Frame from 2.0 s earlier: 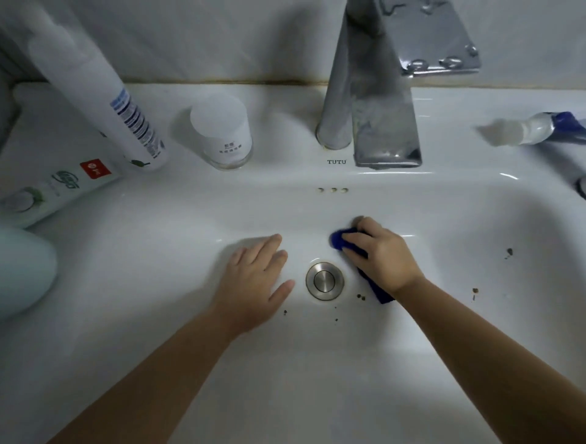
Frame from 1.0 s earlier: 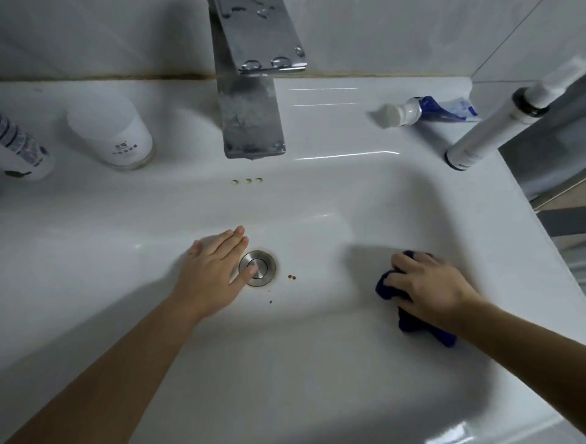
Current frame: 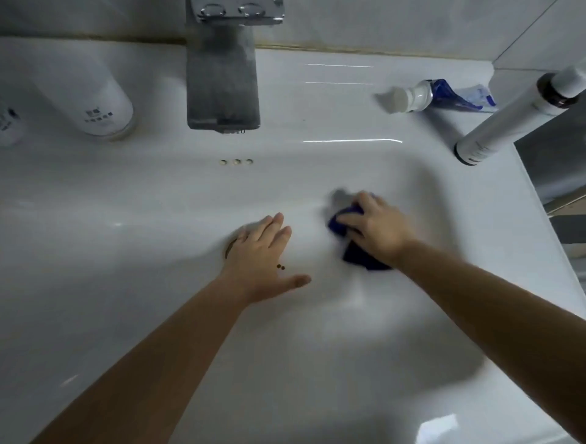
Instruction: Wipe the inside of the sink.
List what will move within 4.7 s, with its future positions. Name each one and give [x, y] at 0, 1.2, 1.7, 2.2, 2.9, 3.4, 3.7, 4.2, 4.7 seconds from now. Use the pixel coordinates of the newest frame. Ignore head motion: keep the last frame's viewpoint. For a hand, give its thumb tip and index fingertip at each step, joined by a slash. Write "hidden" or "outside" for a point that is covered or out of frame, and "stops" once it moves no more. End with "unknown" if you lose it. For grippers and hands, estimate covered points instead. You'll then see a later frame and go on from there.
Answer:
dark blue cloth: [357, 238] [390, 294] [343, 329] [286, 358] [303, 230] [330, 282] [312, 224] [211, 311] [144, 273]
left hand: [307, 271]/[288, 218] [310, 271]/[289, 222] [288, 410]/[273, 359] [266, 398]/[250, 348] [180, 341]/[130, 284] [183, 339]/[133, 281] [181, 340]/[130, 283] [131, 349]/[90, 306] outside/[9, 423]
right hand: [347, 230]/[340, 221] [378, 301]/[371, 282] [317, 327]/[312, 302] [256, 358]/[241, 334] [293, 231]/[296, 212] [320, 290]/[315, 265] [297, 229]/[306, 210] [207, 326]/[198, 300] [137, 280]/[127, 262]

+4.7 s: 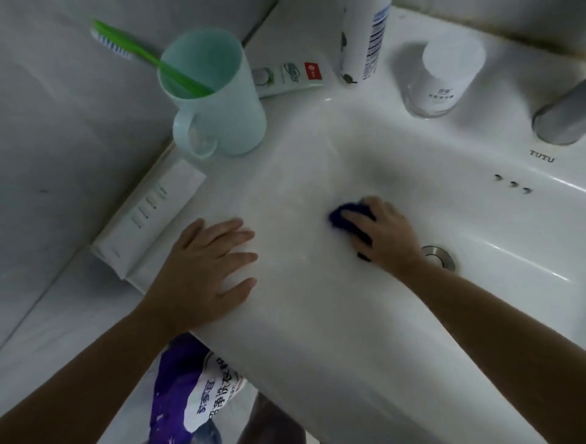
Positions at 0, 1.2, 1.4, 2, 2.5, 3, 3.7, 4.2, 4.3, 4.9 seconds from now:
dark blue cloth: [353, 224] [358, 239] [382, 266] [428, 307] [543, 285] [547, 394] [535, 427] [416, 384] [437, 420] [375, 331]
left hand: [258, 268]/[253, 261] [252, 273]/[252, 252] [252, 274]/[253, 251] [329, 343]/[318, 322] [401, 393]/[377, 362] [405, 397]/[376, 375] [409, 402]/[377, 375] [378, 394]/[349, 362] [340, 372]/[321, 342] [241, 288]/[237, 262]
right hand: [349, 227]/[347, 208] [355, 243]/[350, 224] [369, 269]/[372, 248] [423, 314]/[414, 290] [527, 288]/[540, 267] [534, 402]/[525, 363] [517, 422]/[506, 386] [403, 374]/[397, 348] [417, 398]/[408, 373] [361, 317]/[365, 296]

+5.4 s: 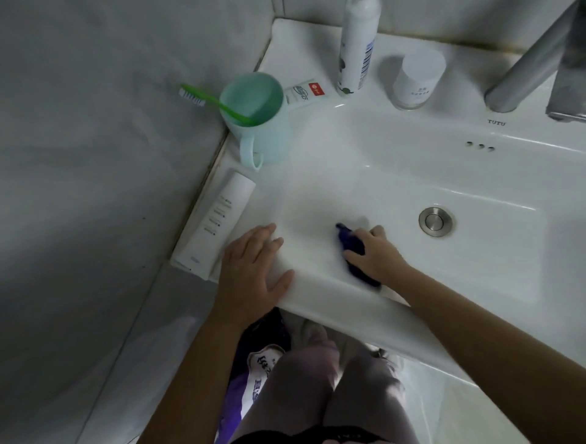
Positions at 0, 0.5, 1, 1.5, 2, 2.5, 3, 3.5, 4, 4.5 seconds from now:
dark blue cloth: [355, 254] [326, 185] [326, 154] [328, 172] [409, 258] [547, 320] [539, 265] [561, 331] outside outside
left hand: [290, 266]/[279, 243] [290, 235]/[279, 204] [309, 211]/[296, 184] [310, 208]/[296, 178] [352, 233]/[337, 205] [466, 334]/[445, 315] [463, 329]/[442, 319] [465, 331]/[443, 324] outside/[578, 332] outside
right hand: [341, 250]/[348, 231] [319, 177]/[337, 160] [323, 146]/[331, 131] [322, 165]/[333, 152] [401, 255]/[400, 235] [533, 314]/[524, 297] [537, 272]/[530, 249] [543, 330]/[531, 312] outside outside

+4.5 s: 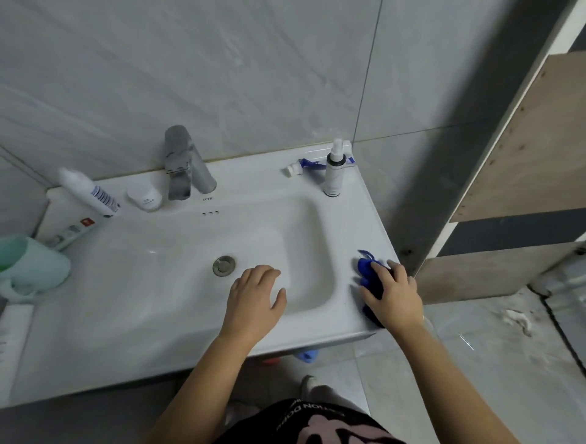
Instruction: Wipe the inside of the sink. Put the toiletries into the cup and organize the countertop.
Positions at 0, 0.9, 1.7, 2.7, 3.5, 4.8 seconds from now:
mint green cup with toothbrush: [29, 267] [29, 267] [28, 262] [4, 284] [102, 262] [166, 167]
white and green toothpaste tube: [70, 233] [70, 233] [70, 233] [56, 250] [63, 181] [178, 143]
left hand: [280, 290]/[276, 283] [10, 339]/outside [13, 283]/[13, 298] outside [65, 292]/[61, 287] [136, 193]/[131, 189]
right hand: [363, 286]/[375, 263] [143, 256]/[138, 244] [84, 249]/[79, 237] [67, 255]/[68, 244] [50, 209]/[46, 170] [231, 160]/[233, 135]

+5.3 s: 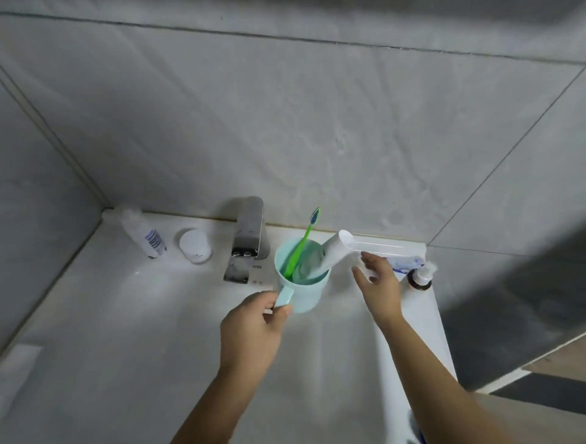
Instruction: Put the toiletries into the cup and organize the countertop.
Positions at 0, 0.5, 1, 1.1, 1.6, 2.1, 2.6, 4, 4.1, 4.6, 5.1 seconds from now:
mint green cup with toothbrush: [301, 275] [295, 279] [306, 256] [309, 250] [331, 251] [336, 254] [331, 250] [358, 251] stops
white and green toothpaste tube: [328, 255] [319, 257] [328, 232] [334, 231] [360, 237] hidden hidden [402, 225] [402, 225] [400, 231] hidden
blue toothpaste tube: [401, 265] [391, 266] [392, 232] [403, 226] [439, 215] [374, 223] [345, 228] [373, 238] stops
left hand: [285, 302]/[283, 301] [289, 307]/[285, 305] [292, 279]/[292, 277] [296, 273]/[295, 270] [314, 275]/[311, 275] [317, 278]/[316, 275] [314, 273]/[313, 270] [359, 272]/[357, 272] [359, 276]/[357, 271] [293, 330]/[289, 318] [55, 428]/[51, 416]
right hand: [353, 268]/[359, 254] [360, 270]/[354, 256] [386, 221]/[395, 213] [409, 208]/[421, 199] [492, 190]/[506, 173] [413, 203]/[413, 190] [371, 213]/[371, 208] [413, 259]/[418, 243] [411, 262]/[417, 245] [359, 306]/[361, 289] [182, 356]/[190, 342]

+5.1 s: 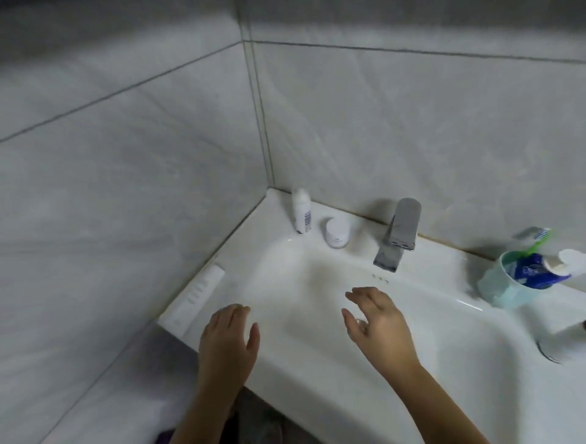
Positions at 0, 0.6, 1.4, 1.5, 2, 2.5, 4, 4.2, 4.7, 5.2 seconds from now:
white cleanser tube: [194, 298] [205, 286] [242, 256] [244, 254] [240, 260] [260, 199] [263, 193] [263, 193] [263, 193] hidden
white spray bottle with clear cap: [301, 211] [301, 211] [301, 211] [301, 211] [301, 211] [301, 211] [302, 203] [289, 194] [226, 0] outside
left hand: [254, 324]/[245, 317] [209, 325]/[202, 298] [244, 266]/[243, 247] [252, 265]/[246, 246] [233, 257]/[232, 249] [256, 187]/[260, 183] [307, 214]/[301, 204] [300, 202]/[290, 187] outside outside
right hand: [348, 308]/[347, 302] [262, 294]/[266, 280] [279, 268]/[283, 253] [286, 267]/[289, 252] [280, 261]/[283, 249] [294, 215]/[302, 207] [329, 228]/[339, 214] [329, 211]/[339, 195] [337, 56]/[345, 42] outside

